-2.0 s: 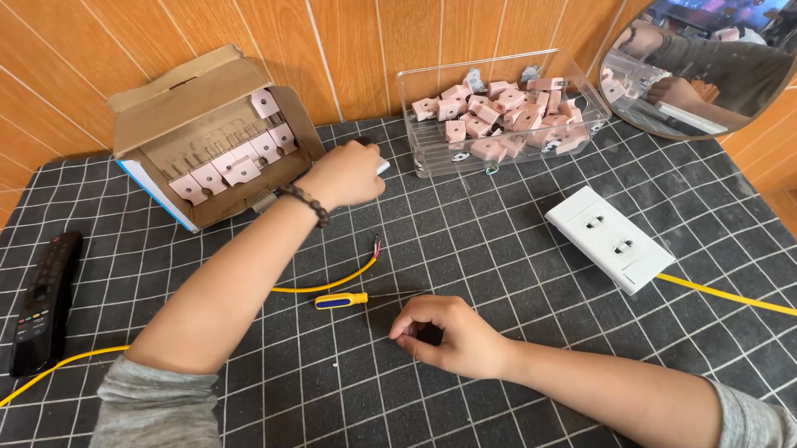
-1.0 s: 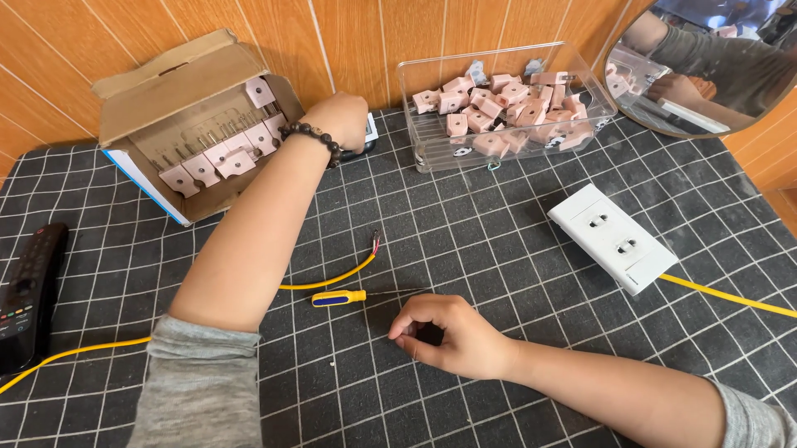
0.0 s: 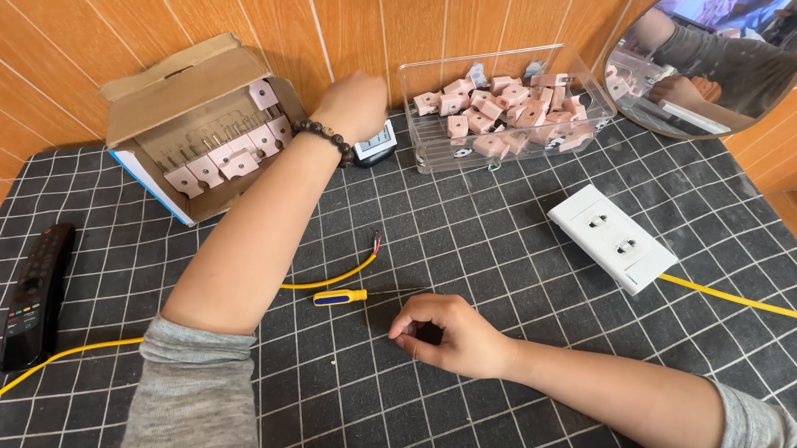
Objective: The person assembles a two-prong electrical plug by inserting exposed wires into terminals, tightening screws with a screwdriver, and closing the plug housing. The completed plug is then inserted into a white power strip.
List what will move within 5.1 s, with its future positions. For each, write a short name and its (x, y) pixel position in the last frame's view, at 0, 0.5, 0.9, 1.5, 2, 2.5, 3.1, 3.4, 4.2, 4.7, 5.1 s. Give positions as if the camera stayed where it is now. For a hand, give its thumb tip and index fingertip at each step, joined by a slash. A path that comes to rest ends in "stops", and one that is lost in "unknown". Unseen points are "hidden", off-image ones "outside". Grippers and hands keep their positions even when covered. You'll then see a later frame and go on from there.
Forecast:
yellow and blue screwdriver: (347, 296) (347, 296) (347, 296) (347, 296) (347, 296) (336, 291) (319, 298) (343, 321) (338, 326) (350, 339) (350, 332)
pink plug housing: hidden hidden hidden (418, 334) (448, 275) (451, 271) (451, 269) (446, 274) (447, 281) (443, 291) (451, 287)
left hand: (367, 108)/(365, 124) (435, 90)/(438, 103) (438, 90)/(439, 104) (390, 345)/(408, 321) (345, 320)/(345, 264) (329, 296)/(328, 279) (330, 307)/(329, 286) (353, 326)/(358, 306) (360, 327)/(364, 307) (354, 314)/(376, 340) (357, 338)/(368, 315)
right hand: (398, 340)/(390, 340) (402, 338)/(396, 337) (402, 338)/(396, 336) (412, 293)/(397, 336) (456, 249)/(428, 260) (462, 254)/(434, 262) (463, 257)/(435, 258) (456, 266)/(443, 267) (456, 277)/(462, 291) (442, 314)/(455, 302) (450, 304)/(460, 297)

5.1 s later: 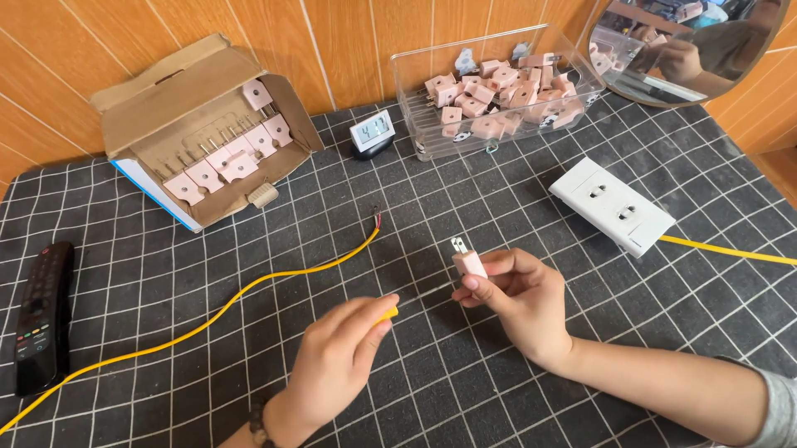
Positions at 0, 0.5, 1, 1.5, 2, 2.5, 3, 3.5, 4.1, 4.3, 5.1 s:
yellow and blue screwdriver: (384, 315) (386, 306) (397, 303) (395, 306) (377, 316) (382, 315) (375, 322) (366, 327) (364, 319) (366, 327) (370, 328)
pink plug housing: (470, 266) (470, 266) (468, 264) (474, 263) (467, 269) (469, 269) (460, 272) (456, 276) stops
left hand: (385, 323)/(394, 300) (382, 316)/(392, 297) (379, 310)/(387, 293) (382, 314)/(389, 283) (379, 309)/(388, 295) (372, 309)/(389, 295) (358, 302)/(382, 304) (358, 298)/(378, 309) (372, 312)/(379, 286) (359, 300)/(378, 309) (358, 301)/(378, 306)
right hand: (471, 283)/(478, 275) (468, 289)/(482, 276) (470, 280)/(476, 271) (474, 283)/(486, 274) (467, 291)/(482, 281) (468, 291)/(482, 280) (461, 293)/(473, 284) (455, 296)/(469, 286) (457, 291)/(472, 283) (456, 294)/(470, 286) (454, 295)/(471, 290)

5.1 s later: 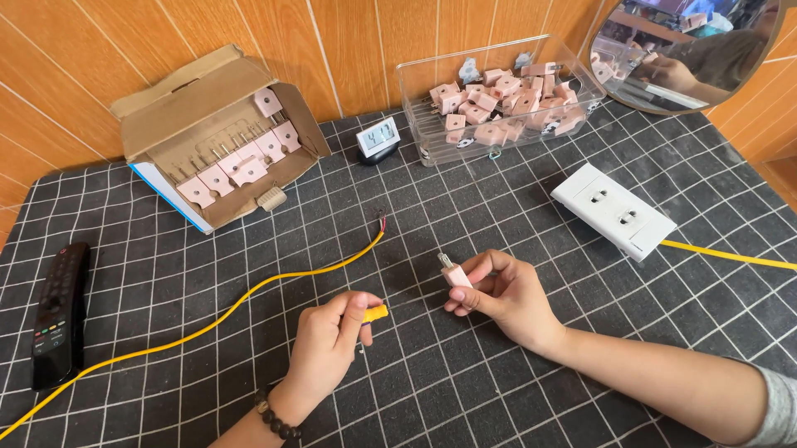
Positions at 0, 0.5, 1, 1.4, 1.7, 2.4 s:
left hand: (362, 300)/(382, 305) (369, 303)/(379, 298) (373, 308)/(380, 290) (363, 300)/(375, 292) (373, 307)/(378, 281) (380, 310)/(379, 285)
right hand: (455, 295)/(472, 290) (454, 294)/(470, 290) (458, 285)/(469, 282) (460, 282)/(464, 278) stops

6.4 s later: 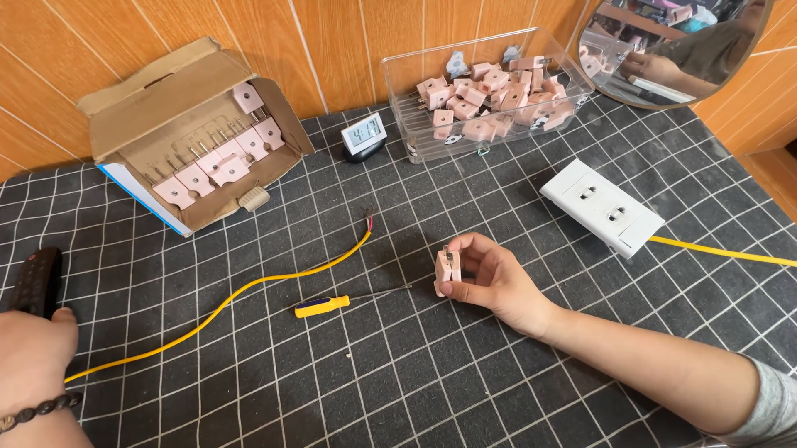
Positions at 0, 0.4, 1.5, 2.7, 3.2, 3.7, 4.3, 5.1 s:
pink plug housing: (448, 268) (449, 268) (462, 274) (485, 203) (506, 181) (486, 196) (483, 204) (483, 204)
right hand: (440, 290)/(444, 254) (446, 282)/(442, 253) (446, 266)/(460, 276) (484, 195)/(498, 197) (508, 189)/(500, 163) (494, 202)/(490, 190) (488, 413)/(503, 388) (478, 370)/(502, 379)

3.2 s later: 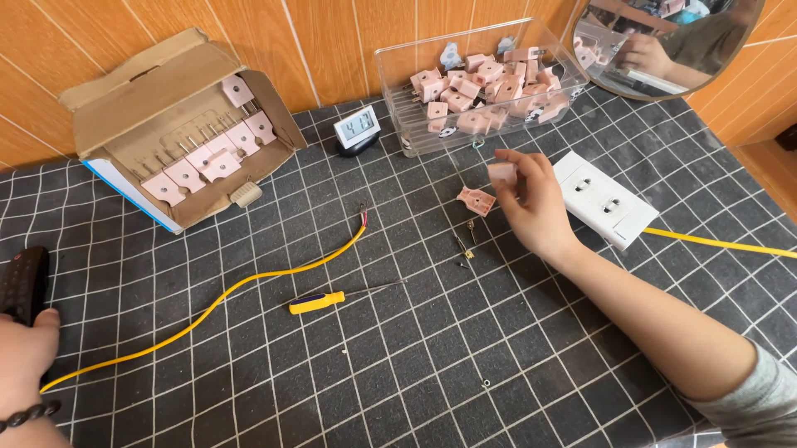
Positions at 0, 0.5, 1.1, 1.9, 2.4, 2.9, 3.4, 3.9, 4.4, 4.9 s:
yellow and blue screwdriver: (325, 301) (325, 301) (325, 301) (325, 301) (343, 296) (352, 298) (355, 305) (342, 311) (332, 318) (344, 311)
pink plug housing: (501, 174) (480, 190) (477, 198) stops
metal plug prong: (471, 230) (471, 230) (471, 230) (471, 230) (467, 228) (463, 225) (435, 256) (438, 264) stops
left hand: (50, 303)/(20, 320) (55, 303)/(23, 322) (53, 310)/(24, 337) (53, 311)/(20, 339) (335, 321)/(341, 296) (349, 291)/(363, 274) (357, 310)/(364, 294) (349, 309)/(356, 298) (345, 311)/(352, 306) (348, 316)/(354, 288)
right hand: (502, 182)/(495, 156) (488, 196)/(484, 184) (484, 407)/(498, 382) (473, 365)/(497, 373) (431, 238)/(430, 233) (471, 226)/(473, 236) (441, 260)/(434, 253) (444, 262)/(432, 263) (445, 270)/(431, 265) (440, 272)/(433, 265)

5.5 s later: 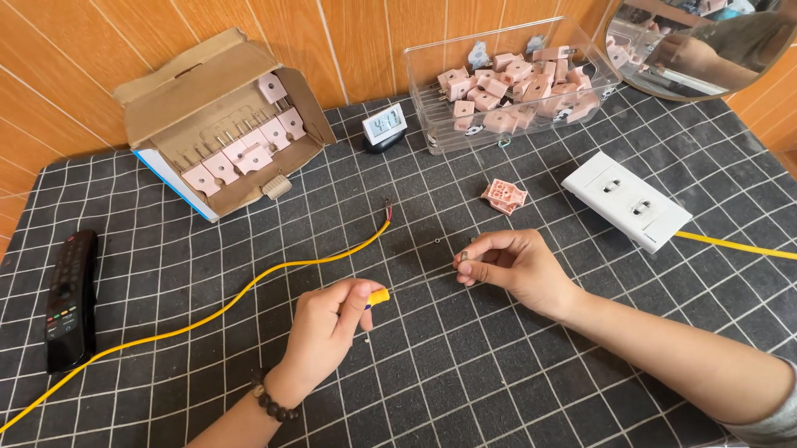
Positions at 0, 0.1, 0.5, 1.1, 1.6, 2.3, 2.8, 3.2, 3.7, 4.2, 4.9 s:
yellow and blue screwdriver: (375, 297) (370, 293) (369, 289) (347, 281) (350, 282) (350, 274) (365, 289) (374, 298) (375, 308) (375, 294) (373, 293)
metal plug prong: (462, 259) (464, 257) (464, 255) (453, 276) (444, 293) stops
metal plug prong: (487, 250) (487, 250) (487, 250) (487, 250) (487, 250) (460, 255) (467, 247) (470, 256) stops
left hand: (367, 289)/(383, 289) (376, 295)/(383, 277) (378, 296)/(382, 273) (340, 270)/(357, 271) (343, 270)/(359, 273) (351, 274)/(358, 266) (376, 296)/(378, 280) (381, 300)/(385, 284) (382, 306)/(399, 297) (373, 298)/(387, 283) (381, 300)/(388, 279)
right hand: (465, 270)/(461, 263) (464, 270)/(463, 262) (463, 270)/(462, 262) (458, 272)/(451, 267) (480, 255)/(465, 241) (465, 260)/(462, 257) (474, 250)/(459, 246) (476, 259)/(470, 253) (471, 266)/(465, 262) (467, 265)/(465, 261) (464, 267)/(465, 264)

